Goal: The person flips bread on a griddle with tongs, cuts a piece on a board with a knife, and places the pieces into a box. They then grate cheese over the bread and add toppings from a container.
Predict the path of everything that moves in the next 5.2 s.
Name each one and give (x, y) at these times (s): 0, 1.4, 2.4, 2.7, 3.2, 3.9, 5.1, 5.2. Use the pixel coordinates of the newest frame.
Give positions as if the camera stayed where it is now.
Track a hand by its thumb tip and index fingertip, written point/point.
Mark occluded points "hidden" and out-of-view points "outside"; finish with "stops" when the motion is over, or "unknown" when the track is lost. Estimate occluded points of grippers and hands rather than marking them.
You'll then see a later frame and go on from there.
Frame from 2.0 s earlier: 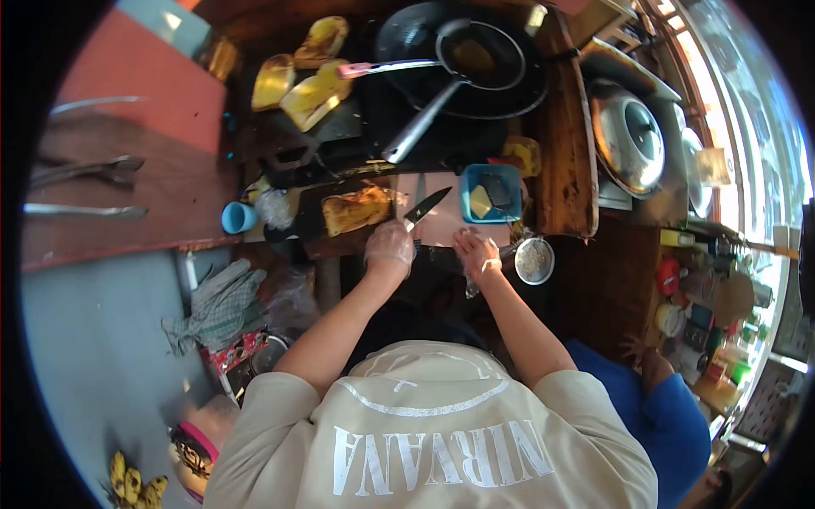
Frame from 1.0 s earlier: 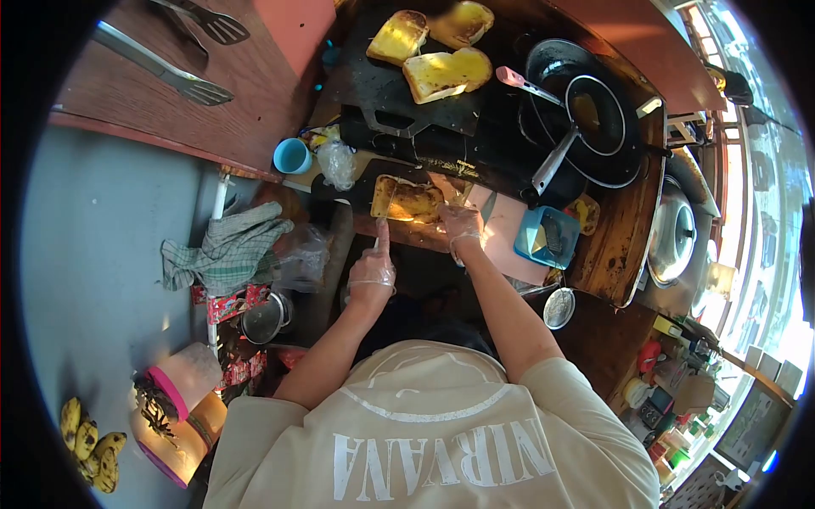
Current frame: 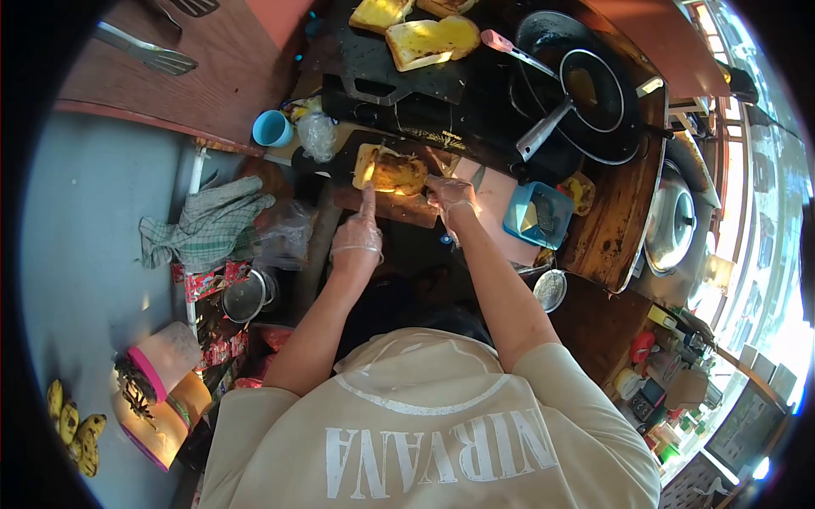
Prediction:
knife with pale handle: (373, 176) (402, 184) (345, 189) (350, 216) (397, 162) (395, 163) (401, 171) (406, 174)
left hand: (369, 232)/(366, 183) (395, 238)/(392, 194) (354, 239)/(344, 201) (346, 261)/(346, 220) (363, 188)/(385, 165) (362, 191)/(387, 168) (361, 202)/(384, 177) (370, 200)/(391, 177)
right hand: (427, 183)/(430, 187) (428, 180)/(432, 184) (429, 192)/(431, 190) (439, 170)/(442, 164) (376, 202)/(443, 167) (378, 195)/(442, 170) (379, 206)/(442, 176) (378, 203)/(439, 176)

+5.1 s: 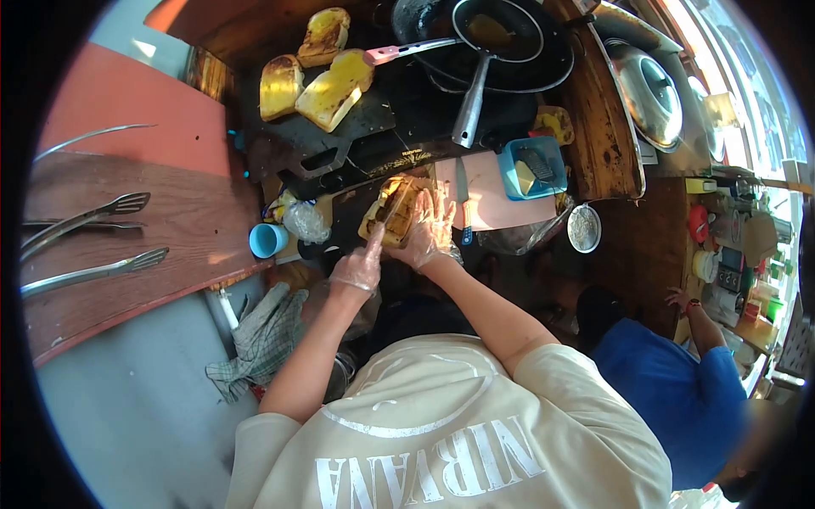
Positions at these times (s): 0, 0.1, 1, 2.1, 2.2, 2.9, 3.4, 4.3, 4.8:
knife with pale handle: (387, 211) (393, 210) (390, 231) (359, 272) (385, 259) (460, 180) (469, 190) (488, 214) (486, 196)
left hand: (371, 256)/(377, 225) (379, 249)/(383, 220) (373, 269)/(381, 237) (344, 324)/(345, 296) (367, 305)/(375, 278) (487, 222)/(488, 186) (527, 203)/(528, 173) (579, 201)/(580, 169) (577, 218)/(577, 181)
right hand: (389, 249)/(425, 192) (386, 248)/(423, 193) (387, 250)/(425, 191) (394, 249)/(423, 190) (424, 255)/(443, 215) (665, 268)/(659, 269) (766, 257)/(763, 258) (774, 246)/(774, 249) (788, 256)/(789, 258)

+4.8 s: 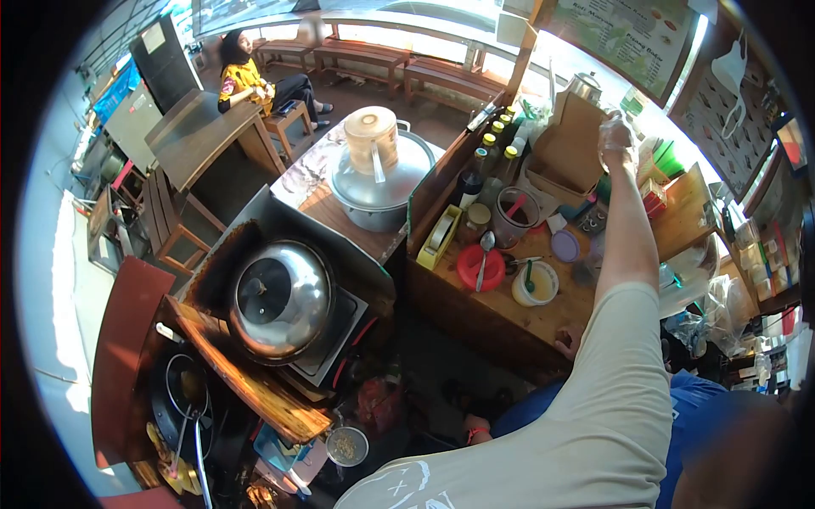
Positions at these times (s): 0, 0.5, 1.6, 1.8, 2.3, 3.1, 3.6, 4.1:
dark grilled toast sandwich: (261, 496) (261, 496) (261, 496) (261, 496) (261, 496) outside outside outside
dark wooden cutting board: outside outside outside outside (271, 505) outside stops
brown cardboard takeaway box: (568, 150) (378, 212) outside outside (359, 508) (337, 504) (311, 502) outside
left hand: (316, 462)/(294, 441) (290, 498)/(274, 468) outside outside outside outside outside outside
right hand: (608, 122)/(611, 118) (547, 318)/(554, 308) outside outside/(304, 503) (324, 503)/(332, 496) (306, 499)/(311, 492) (280, 490)/(278, 484) outside

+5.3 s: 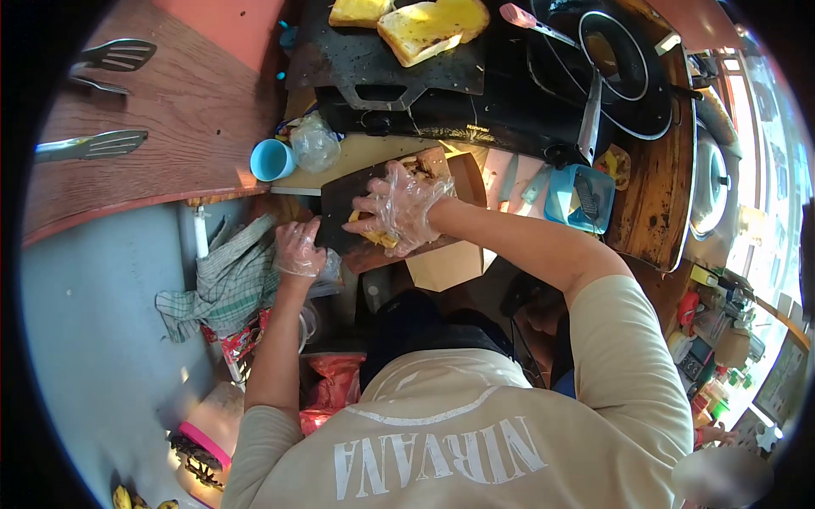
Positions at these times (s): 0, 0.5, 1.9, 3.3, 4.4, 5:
dark grilled toast sandwich: (388, 210) (420, 192) (457, 191) stops
dark wooden cutting board: (382, 214) (323, 263) (397, 189) (397, 175) stops
brown cardboard takeaway box: (448, 235) (448, 235) (459, 222) stops
red-handled metal tongs: (70, 149) (70, 149) (70, 149) (301, 83) (298, 74) (362, 27)
thick buttered toast: (359, 11) (359, 11) (359, 11) (359, 11) outside outside
left hand: (316, 245)/(317, 218) (272, 336)/(249, 306) (343, 194)/(346, 172) (289, 125)/(300, 137) (241, 145)/(237, 113) (352, 7)/(348, 40)
right hand: (400, 255)/(354, 228) (418, 217)/(402, 172) (508, 228)/(507, 219) (514, 249)/(511, 251) (523, 251)/(520, 254) (527, 270)/(523, 274)

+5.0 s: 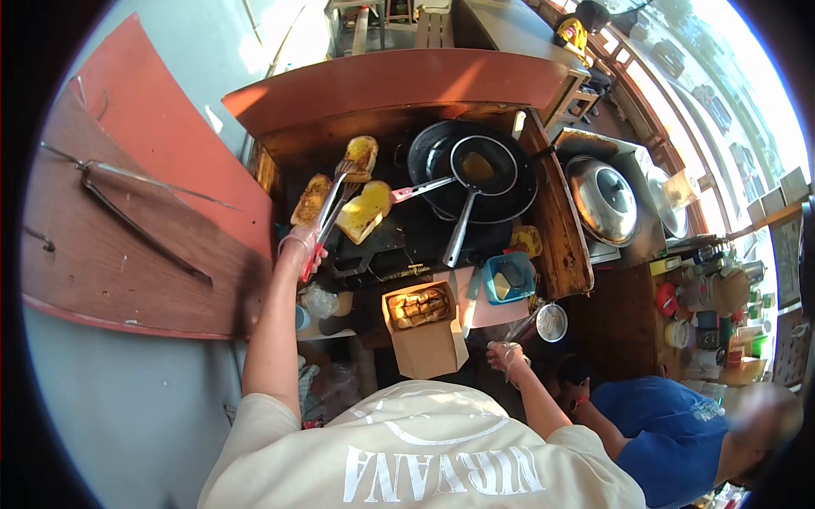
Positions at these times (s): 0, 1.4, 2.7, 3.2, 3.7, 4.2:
dark grilled toast sandwich: (418, 308) (462, 313) (448, 295) stops
dark wooden cutting board: (371, 310) (371, 310) (371, 310) (388, 318) stops
brown cardboard takeaway box: (424, 328) (463, 333) (453, 319) (455, 321) (459, 328) (459, 328)
red-handled metal tongs: (326, 219) (343, 328) (140, 266) (143, 272) stops
browned buttered toast: (358, 158) (391, 304) stops
left hand: (317, 220)/(321, 239) (332, 359)/(324, 367) (117, 284)/(124, 242) (358, 290)/(348, 299) (359, 279)/(352, 294) (377, 294)/(362, 301)
right hand: (487, 344)/(488, 349) (500, 334)/(499, 333) (475, 310)/(475, 303) (489, 343)/(492, 325) (512, 349)/(506, 353) (533, 323)/(538, 318)

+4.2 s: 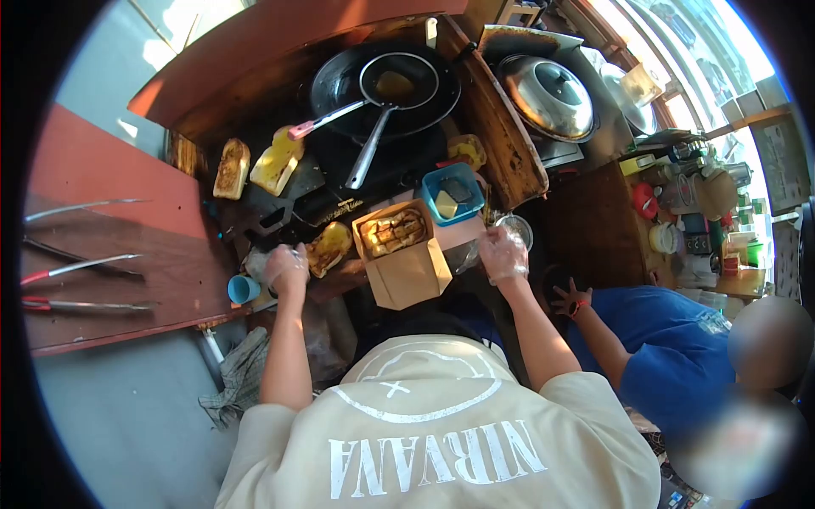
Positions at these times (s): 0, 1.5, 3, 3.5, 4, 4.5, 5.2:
block of cheese: (446, 204) (400, 209) (402, 222) (395, 218) (397, 230) (396, 232) (395, 236)
flat metal hand grater: (457, 191) (430, 225) (410, 229) (410, 234) (397, 233) stops
left hand: (306, 242)/(295, 253) (402, 211)/(394, 195) (398, 207)/(393, 206) (391, 206)/(384, 206) (405, 243)/(387, 220) (417, 235)/(401, 227) (398, 243)/(388, 237)
right hand: (484, 237)/(490, 232) (458, 244)/(453, 240) (437, 273)/(430, 266) (433, 273)/(430, 265) (423, 267)/(421, 259) (426, 267)/(417, 237) (410, 270)/(410, 267)

